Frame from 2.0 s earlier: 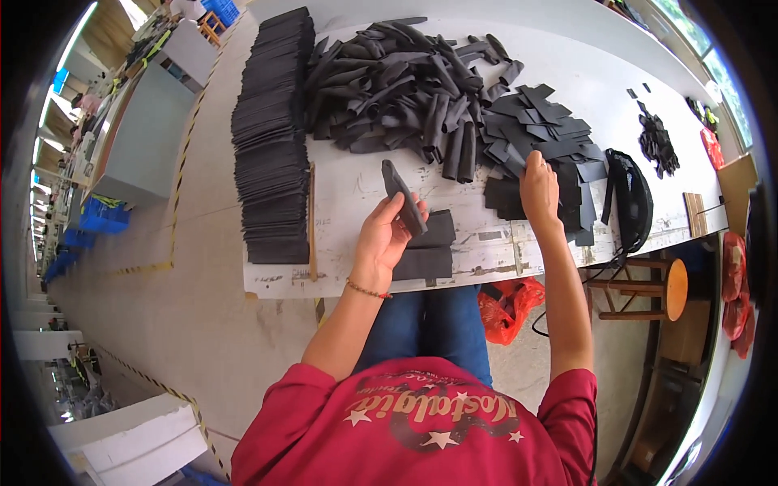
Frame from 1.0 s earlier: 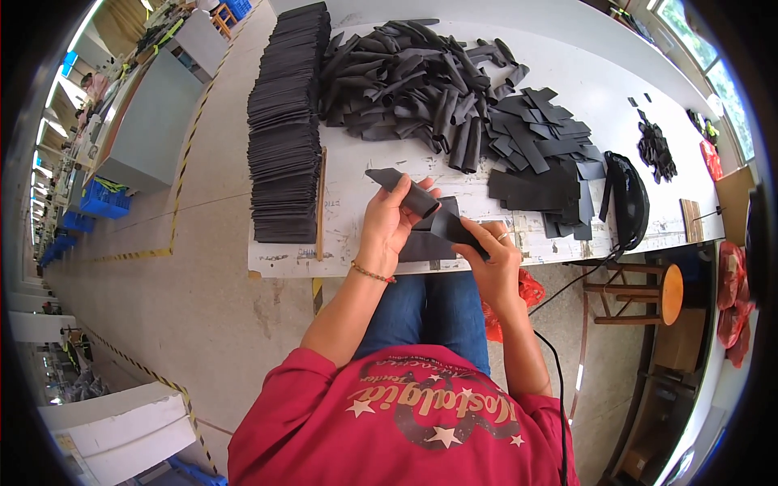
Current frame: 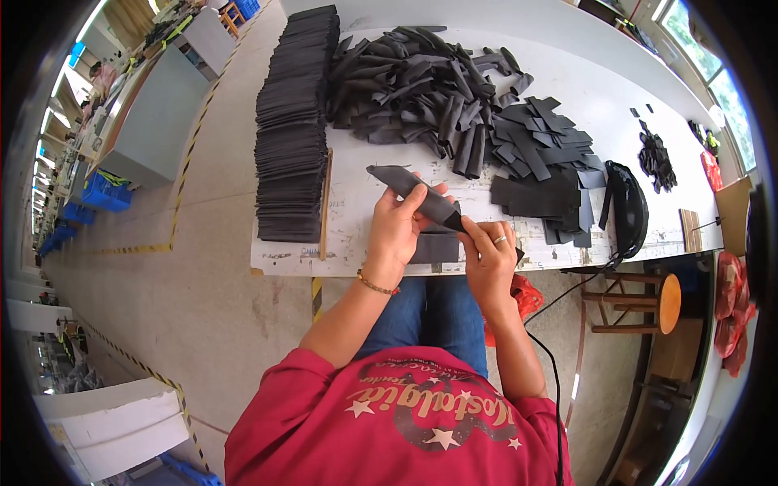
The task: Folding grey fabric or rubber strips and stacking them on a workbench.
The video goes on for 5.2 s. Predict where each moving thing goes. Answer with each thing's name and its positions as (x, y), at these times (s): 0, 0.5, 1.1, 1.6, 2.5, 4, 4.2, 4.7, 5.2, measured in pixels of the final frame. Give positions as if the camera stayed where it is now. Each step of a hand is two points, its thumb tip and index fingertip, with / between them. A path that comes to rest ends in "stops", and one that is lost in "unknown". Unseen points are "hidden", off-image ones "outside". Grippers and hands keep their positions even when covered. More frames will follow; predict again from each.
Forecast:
grey fabric sleeve: (415, 194) (399, 196) (409, 208) (407, 202) (401, 201) (422, 213) (422, 218) (437, 219) (437, 219)
flat black insert strip: (474, 232) (449, 240) (453, 239) hidden hidden hidden hidden hidden hidden
grey fabric sleeve: hidden hidden hidden hidden hidden hidden hidden (450, 128) (459, 160)
left hand: (422, 185)/(420, 178) (431, 193)/(445, 190) (436, 202)/(454, 202) (427, 194)/(449, 193) (420, 195)/(439, 190) (385, 191)/(384, 184) (359, 178)/(358, 175) (439, 123)/(433, 126) (447, 139)/(436, 140)
right hand: (462, 236)/(467, 218) (450, 249)/(458, 229) (452, 248)/(457, 241) (454, 240)/(458, 236) (446, 235)/(446, 231) (455, 207)/(456, 208) (452, 216)/(456, 214) (520, 159)/(525, 155) (513, 175)/(514, 167)

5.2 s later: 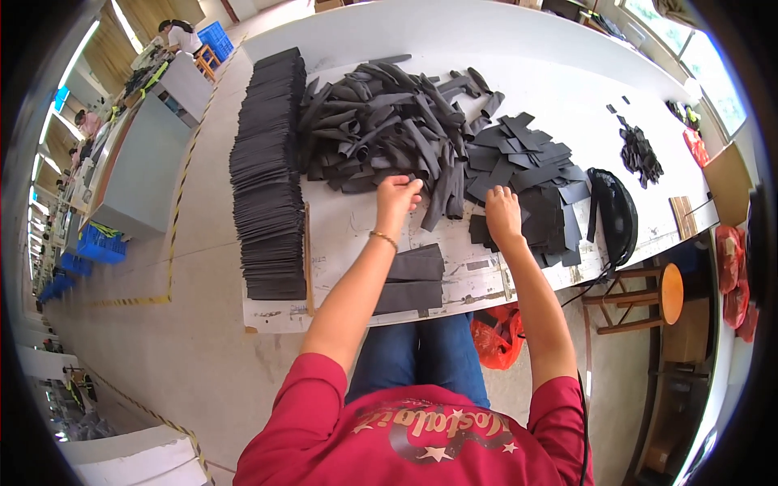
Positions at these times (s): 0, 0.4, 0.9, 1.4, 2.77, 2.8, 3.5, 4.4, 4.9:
grey fabric sleeve: (435, 198) (438, 200) (429, 191) (419, 234) (374, 250) (375, 249) (365, 256) stops
flat black insert strip: hidden (506, 215) (477, 262) (460, 277) (432, 282) (430, 282) (419, 289) hidden hidden
left hand: (421, 179)/(410, 180) (434, 186)/(423, 191) (428, 196)/(432, 195) (414, 232)/(424, 228) (401, 248)/(422, 247) (401, 248)/(422, 247) (389, 253)/(411, 255) (383, 254)/(405, 249) (382, 253)/(404, 246)
right hand: (493, 203)/(493, 195) (499, 226)/(512, 228) (477, 276)/(486, 263) (457, 288)/(457, 268) (432, 295)/(438, 279) (429, 293)/(434, 278) (421, 296)/(425, 288) (422, 292)/(421, 290) (419, 291)/(419, 287)

